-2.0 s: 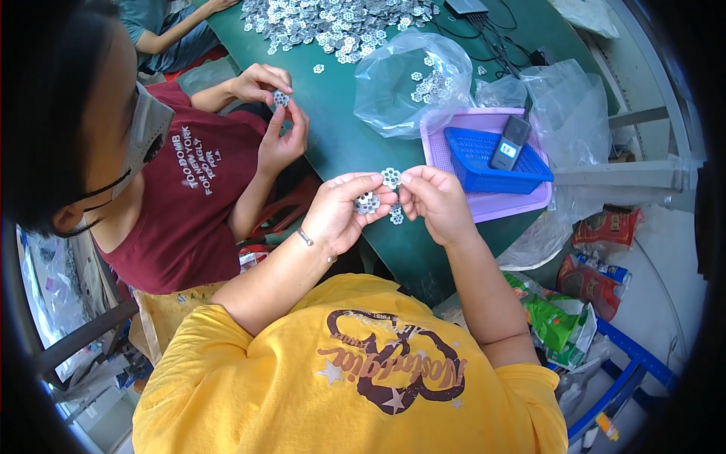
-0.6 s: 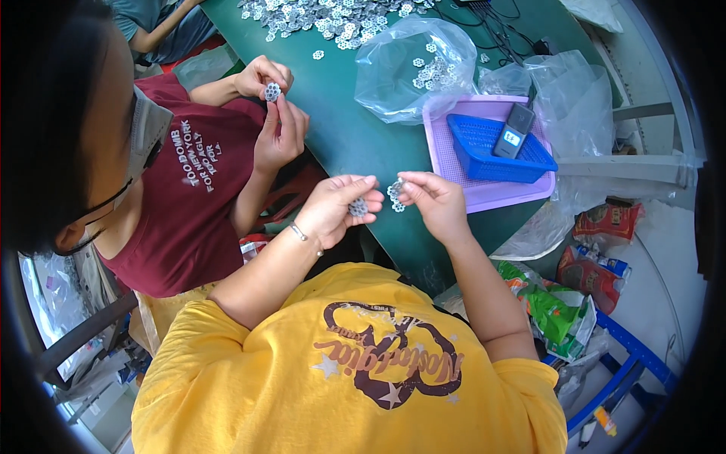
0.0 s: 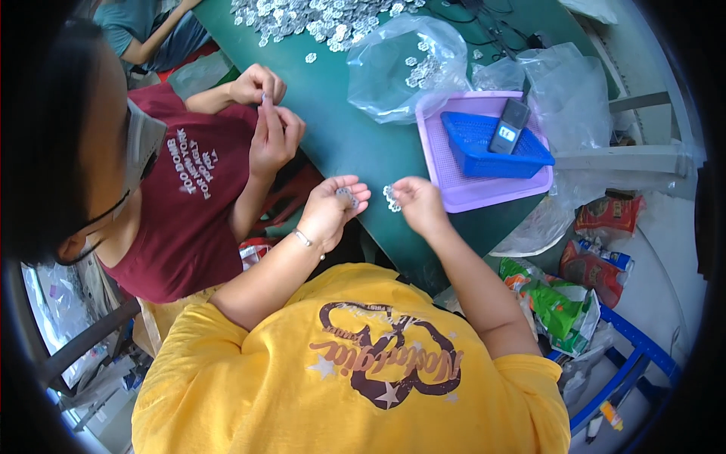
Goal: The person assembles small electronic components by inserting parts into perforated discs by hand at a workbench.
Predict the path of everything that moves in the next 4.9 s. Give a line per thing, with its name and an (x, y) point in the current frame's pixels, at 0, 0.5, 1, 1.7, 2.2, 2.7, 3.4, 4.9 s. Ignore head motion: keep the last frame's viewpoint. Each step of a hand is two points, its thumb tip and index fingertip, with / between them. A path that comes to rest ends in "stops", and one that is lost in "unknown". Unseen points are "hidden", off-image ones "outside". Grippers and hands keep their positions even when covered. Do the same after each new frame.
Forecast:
small bunch of perforated silver discs: (346, 197) (348, 208) (360, 205) (363, 215) (364, 218) (359, 212) (360, 212) (343, 196)
left hand: (356, 192)/(356, 179) (357, 182)/(357, 181) (369, 179)/(376, 178) (377, 191)/(381, 189) (373, 194)/(383, 195) (373, 185)/(377, 188) (371, 184)/(374, 185) (343, 173)/(345, 169)
right hand: (392, 193)/(392, 189) (380, 196)/(382, 184) (393, 189)/(395, 178) (405, 175)/(398, 172) (401, 179)/(394, 178) (408, 177)/(396, 179) (397, 190)/(392, 186) (349, 146)/(358, 117)

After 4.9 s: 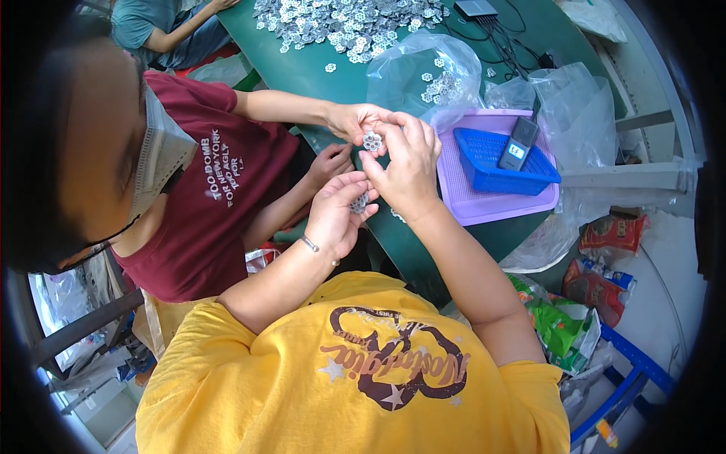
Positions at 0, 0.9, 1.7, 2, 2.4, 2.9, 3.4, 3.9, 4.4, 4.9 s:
small bunch of perforated silver discs: (360, 202) (375, 205) (379, 217) (379, 212) (377, 218) (364, 219) (369, 220) (376, 226) (378, 227) (369, 221)
small perforated silver disc: (372, 141) (399, 182) (403, 186) (402, 188) (406, 194) (402, 202) hidden hidden hidden hidden
small perforated silver disc: hidden hidden hidden hidden hidden (375, 204) (391, 197) (406, 203) stops
left hand: (361, 180)/(364, 176) (382, 178)/(389, 178) (390, 192)/(394, 186) (388, 189)/(395, 182) (388, 193)/(397, 195) (372, 199)/(371, 188) (380, 195)/(381, 189) (391, 200)/(400, 197) (393, 203)/(398, 195) (384, 197)/(390, 196)
right hand: (369, 153)/(380, 126) (406, 194)/(401, 168) (415, 189)/(406, 174) (415, 188)/(407, 183) (417, 187)/(408, 187) (409, 203)/(410, 203) (400, 210)/(401, 201) (413, 211)/(407, 193) (418, 211)/(415, 192) (417, 197)/(410, 199)

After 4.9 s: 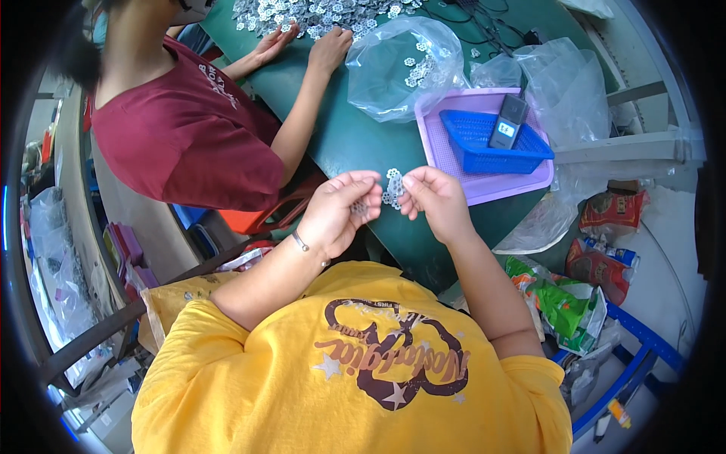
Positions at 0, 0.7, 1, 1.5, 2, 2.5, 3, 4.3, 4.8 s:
small perforated silver disc: hidden (365, 187) (376, 184) (391, 183) (394, 183) (386, 186) (392, 187) hidden hidden
left hand: (371, 183)/(378, 182) (354, 177)/(369, 172) (362, 172)/(385, 170) (375, 184)/(380, 173) (377, 183)/(385, 175) (370, 178)/(377, 180) (350, 188)/(354, 188) (333, 146)/(324, 128) (321, 140)/(308, 117)
right hand: (406, 181)/(399, 184) (382, 196)/(381, 179) (391, 195)/(397, 178) (404, 193)/(417, 167) (409, 191)/(414, 167) (399, 192)/(391, 181) (393, 186)/(393, 183) (339, 134)/(337, 122) (347, 138)/(345, 109)

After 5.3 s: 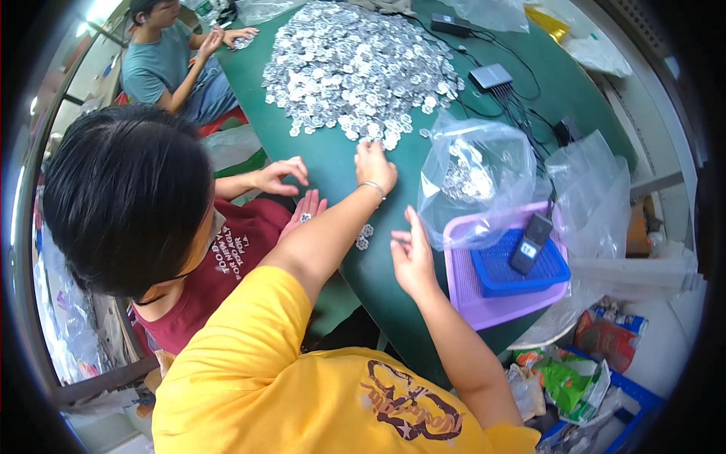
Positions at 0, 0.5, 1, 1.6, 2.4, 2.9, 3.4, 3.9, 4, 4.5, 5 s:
small perforated silver disc: hidden hidden (371, 177) (429, 313) (491, 355) (493, 360) (498, 374) (483, 368) (480, 368) (469, 358) (468, 359)
small perforated silver disc: hidden hidden hidden hidden hidden hidden (474, 371) (452, 361) (448, 361) (435, 350) (433, 350)
left hand: (388, 163)/(378, 144) (373, 157)/(370, 151) (364, 171)/(372, 175) (424, 299)/(433, 302) (485, 352)/(487, 346) (486, 359)/(489, 354) (488, 374)/(494, 367) (469, 366)/(476, 357) (466, 366)/(472, 355) (453, 354)/(462, 346) (454, 354)/(458, 345)
right hand: (395, 246)/(411, 211) (380, 257)/(376, 237) (380, 256)/(376, 235) (438, 319)/(439, 308) (493, 362)/(500, 351) (504, 362)/(502, 355) (508, 375)/(504, 365) (491, 378)/(509, 354) (485, 379)/(507, 356) (475, 365)/(485, 353) (474, 369)/(504, 340)

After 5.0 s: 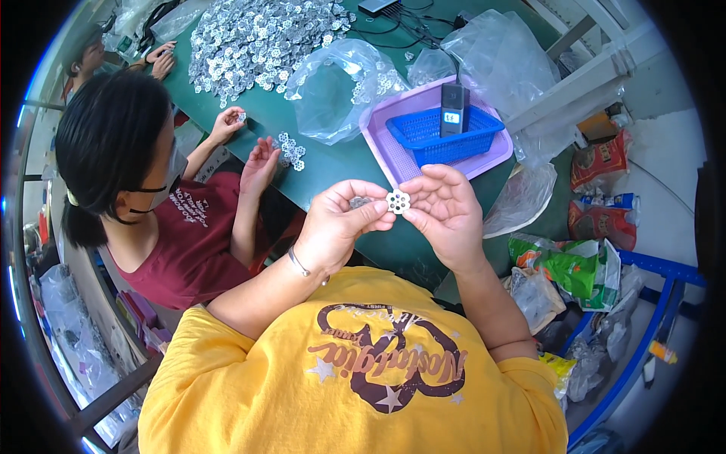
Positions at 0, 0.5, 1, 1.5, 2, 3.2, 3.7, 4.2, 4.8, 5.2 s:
small perforated silver disc: (398, 202) (396, 208) (393, 217) hidden hidden hidden hidden hidden hidden hidden
small perforated silver disc: (358, 203) (356, 209) (360, 214) (371, 215) (387, 209) (352, 175) (318, 134) hidden hidden hidden
left hand: (381, 201)/(384, 192) (377, 208)/(381, 198) (369, 220)/(381, 196) (369, 224)/(385, 193) (373, 209)/(377, 201) (293, 213)/(300, 211) (247, 248)/(253, 245) (258, 258)/(261, 254) (295, 94)/(286, 94) (289, 106)/(284, 103)
right hand: (411, 211)/(424, 167) (409, 216)/(417, 182) (408, 209)/(400, 202) (411, 218)/(409, 209) (405, 208)/(397, 208) (350, 160)/(344, 155) (318, 131)/(315, 128) (327, 154)/(314, 143) (388, 225)/(383, 221) (383, 215)/(380, 211)

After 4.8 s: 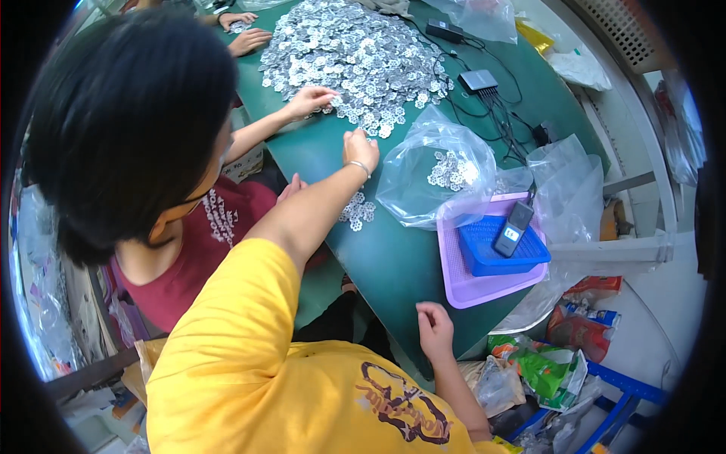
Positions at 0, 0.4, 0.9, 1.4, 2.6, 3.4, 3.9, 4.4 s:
small perforated silver disc: hidden (357, 144) (394, 250) (431, 278) (395, 258) hidden hidden hidden
left hand: (373, 143)/(363, 138) (358, 149)/(353, 143) (387, 244)/(390, 239) (422, 271)/(426, 267) (388, 258)/(389, 255) (344, 204)/(345, 204) (374, 236)/(373, 234) (392, 248)/(395, 247)
right hand: (423, 313)/(420, 308) (423, 304)/(421, 299) (414, 273)/(419, 256) (432, 291)/(441, 270) (428, 290)/(422, 283) (429, 304)/(425, 300) (410, 264)/(412, 253) (403, 256)/(400, 249)

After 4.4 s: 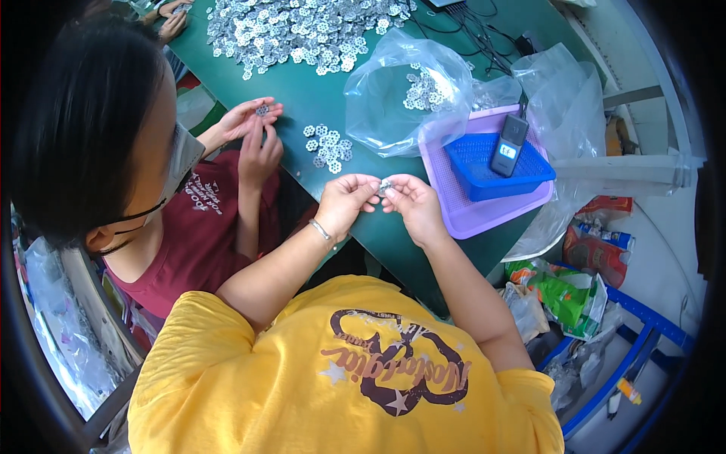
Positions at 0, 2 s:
left hand: (375, 184)/(378, 182) outside
right hand: (388, 190)/(384, 183) (416, 226)/(412, 223)

